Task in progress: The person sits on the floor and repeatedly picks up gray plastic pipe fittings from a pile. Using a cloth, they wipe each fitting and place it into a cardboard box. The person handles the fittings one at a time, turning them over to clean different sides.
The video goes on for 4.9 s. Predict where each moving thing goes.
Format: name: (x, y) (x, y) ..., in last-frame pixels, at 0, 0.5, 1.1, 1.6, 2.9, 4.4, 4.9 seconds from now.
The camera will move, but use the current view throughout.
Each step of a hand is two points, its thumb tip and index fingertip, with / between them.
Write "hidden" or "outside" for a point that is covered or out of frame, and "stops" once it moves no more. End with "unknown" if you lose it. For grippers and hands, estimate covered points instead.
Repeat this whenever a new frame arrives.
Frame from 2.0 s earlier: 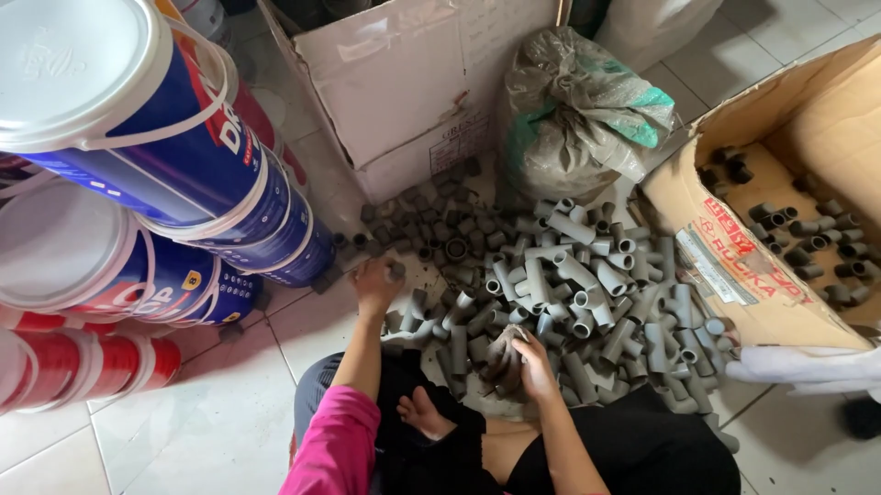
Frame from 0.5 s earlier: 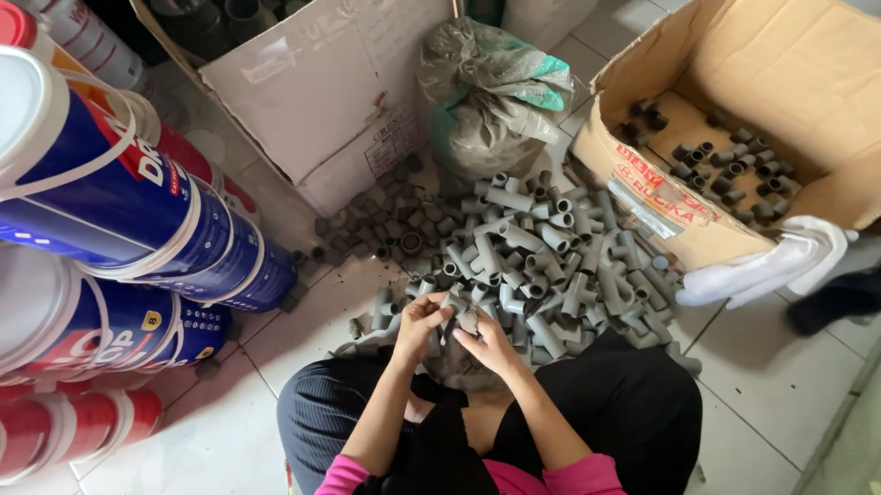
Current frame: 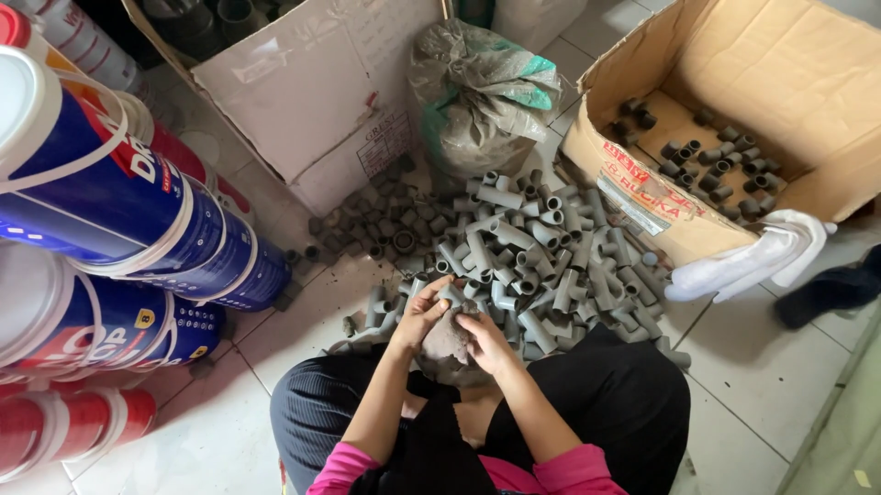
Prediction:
gray-brown wiping cloth: (446, 337) (452, 331) (457, 319) (470, 303) (449, 319) (447, 304) (459, 307)
small gray pipe fitting: hidden hidden hidden (400, 303) (442, 305) (436, 316) (446, 318)
left hand: (450, 299)/(450, 276) (455, 291)/(450, 278) (462, 292)/(448, 287) (424, 326)/(420, 303) (444, 309)/(442, 287) (454, 328)/(439, 311) (460, 332)/(452, 302)
right hand: (454, 314)/(452, 313) (458, 317)/(457, 313) (464, 320)/(460, 313) (473, 315)/(472, 305) (442, 312)/(443, 322) (465, 320)/(455, 314) (463, 327)/(463, 304)

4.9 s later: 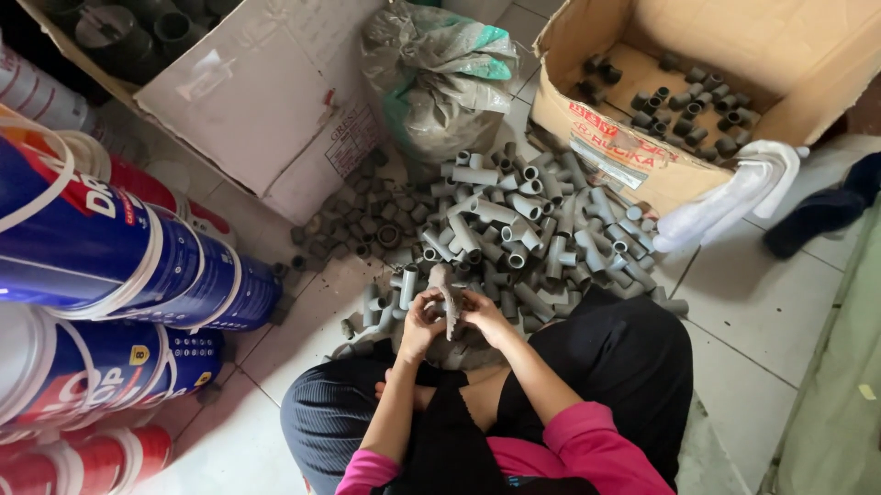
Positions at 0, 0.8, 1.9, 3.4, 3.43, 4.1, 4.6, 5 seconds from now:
gray-brown wiping cloth: (446, 296) (455, 298) (463, 300) stops
left hand: (451, 320)/(438, 292) (446, 314)/(430, 289) (460, 315)/(459, 313) (465, 325)/(461, 322) stops
right hand: (453, 314)/(450, 291) (455, 310)/(453, 302) (465, 299)/(463, 296) (463, 315)/(459, 309) stops

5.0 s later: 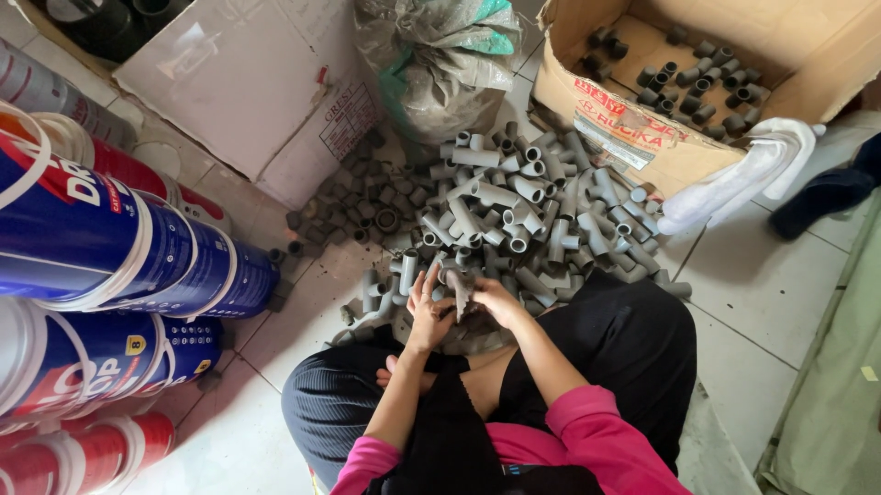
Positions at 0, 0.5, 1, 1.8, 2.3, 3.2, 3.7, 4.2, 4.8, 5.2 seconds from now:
gray-brown wiping cloth: (460, 289) (458, 287) (457, 286) (461, 282) (464, 282) (447, 309) (442, 304) (451, 291) (453, 280) (455, 275)
left hand: (460, 314)/(460, 306) (460, 312)/(459, 303) (462, 313)/(458, 304) (450, 297)/(453, 296) (470, 311)/(457, 289) (431, 284)/(433, 275) (437, 291)/(430, 267) (429, 286)/(417, 280) (442, 304)/(436, 274) (410, 300)/(390, 268)
right hand: (460, 296)/(458, 288) (459, 295)/(456, 294) (460, 300)/(456, 294) (458, 297)/(455, 295) (462, 293)/(460, 287) (433, 323)/(443, 315) (448, 296)/(450, 300) (446, 307)/(453, 315) (438, 300)/(444, 271) (442, 302)/(446, 282)

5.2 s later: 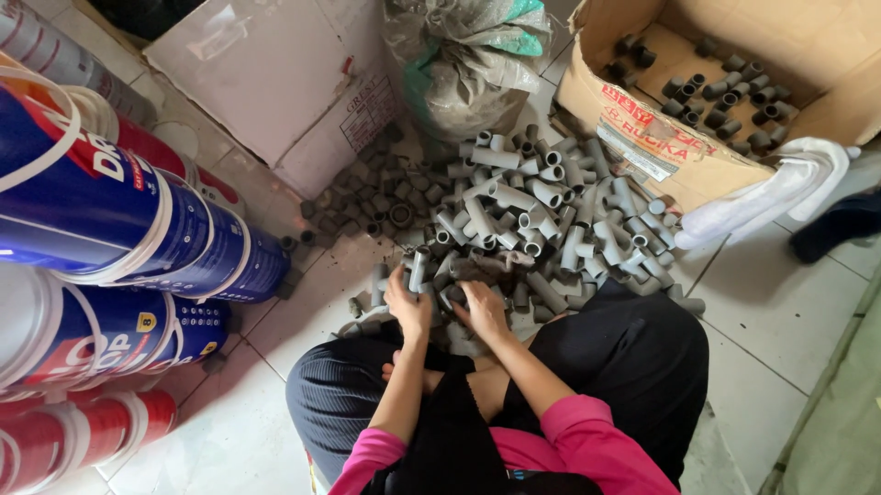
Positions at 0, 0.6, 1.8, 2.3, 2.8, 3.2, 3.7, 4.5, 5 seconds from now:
gray-brown wiping cloth: (465, 278) (470, 275) (470, 267) (470, 267) (459, 282) (457, 290) (443, 303) stops
small gray pipe fitting: hidden hidden hidden hidden hidden hidden hidden (256, 321) (302, 281)
left hand: (420, 300)/(402, 266) (413, 295)/(394, 271) (423, 277)/(423, 287) (414, 292)/(412, 278) (440, 295)/(430, 288) (430, 289)/(425, 291) (415, 284)/(411, 282) (276, 309)/(265, 303) (313, 278)/(281, 269)
right hand: (452, 304)/(457, 284) (453, 306)/(458, 289) (498, 262)/(496, 257) (470, 272)/(476, 254) (466, 267)/(467, 266) (448, 303)/(453, 282) (439, 317)/(446, 300) (449, 295)/(448, 291) (448, 288)/(439, 287)

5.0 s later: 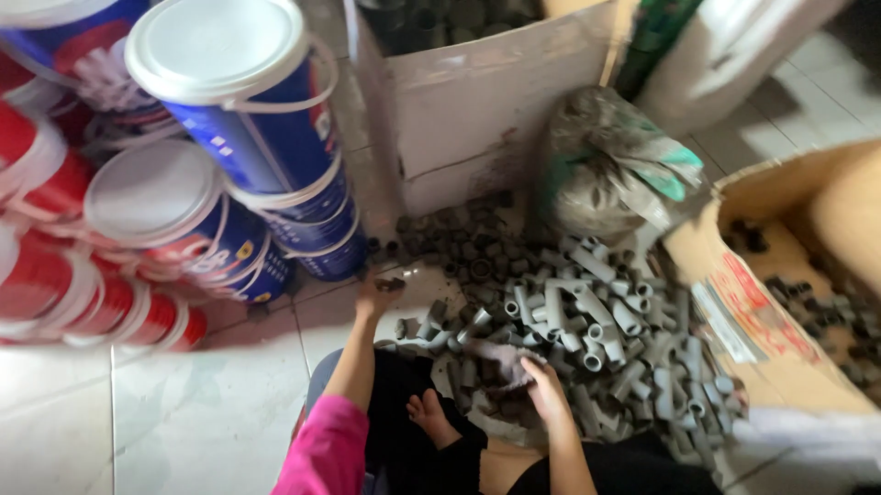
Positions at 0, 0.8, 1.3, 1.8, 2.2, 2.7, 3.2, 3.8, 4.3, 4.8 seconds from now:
gray-brown wiping cloth: (504, 363) (496, 374) (511, 357) (501, 360) (511, 360) (503, 361) (509, 362) (518, 356) (548, 331) (550, 332)
small gray pipe fitting: (390, 285) (509, 359) (521, 337) (510, 341) (520, 340) (508, 342) (522, 343) (496, 316) hidden hidden
left hand: (403, 287)/(377, 265) (508, 370)/(519, 353) (519, 341)/(525, 321) (512, 343)/(501, 339) (518, 343)/(519, 327) (516, 346)/(504, 340) (521, 348)/(523, 334) (498, 326)/(490, 318) (492, 356)/(491, 332) (489, 361)/(491, 338)
right hand: (524, 359)/(511, 353) (507, 382)/(505, 365) (529, 355)/(524, 358) (510, 367)/(505, 361) (528, 353)/(521, 361) (510, 365)/(508, 361) (527, 355)/(524, 366) (527, 362)/(527, 356) (548, 354)/(551, 348) (550, 352)/(555, 351)

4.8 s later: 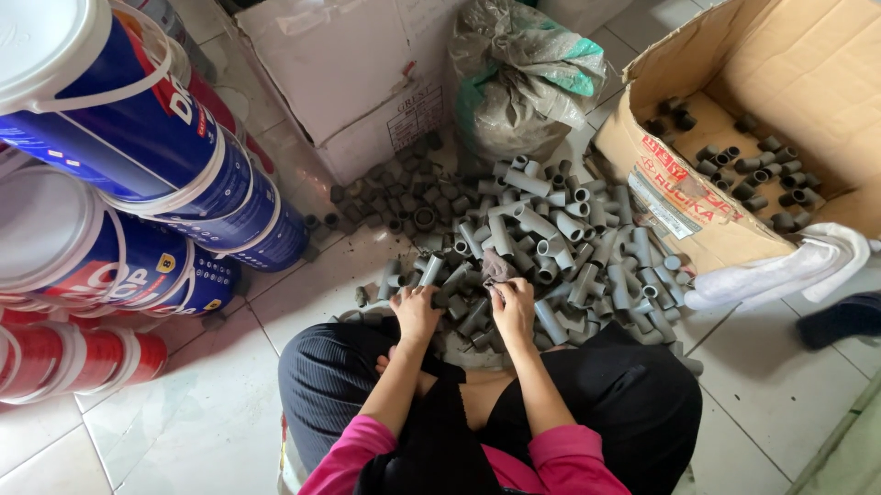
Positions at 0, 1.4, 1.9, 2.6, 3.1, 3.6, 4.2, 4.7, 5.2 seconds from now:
gray-brown wiping cloth: (494, 269) (456, 307) (479, 293) (457, 304) (467, 308) (475, 289) (479, 281) (486, 294) (480, 313)
small gray pipe fitting: (420, 294) (455, 289) hidden hidden hidden hidden hidden hidden hidden
gray round-ended pipe fitting: hidden hidden hidden (445, 300) (453, 311) (465, 311) (465, 296) (475, 296) (472, 298)
left hand: (439, 314)/(435, 292) (460, 295)/(460, 280) (440, 289)/(420, 276) (456, 313)/(453, 290) (462, 318)/(460, 303) (479, 316)/(473, 303) (488, 310)/(475, 288) (492, 314)/(481, 282) (487, 317)/(484, 284)
right hand: (492, 290)/(496, 287) (455, 304)/(453, 313) (485, 295)/(486, 287) (461, 307)/(456, 304) (451, 318)/(458, 295) (464, 314)/(474, 289) (469, 287)/(476, 279) (483, 299)/(479, 273) (483, 298)/(482, 284)

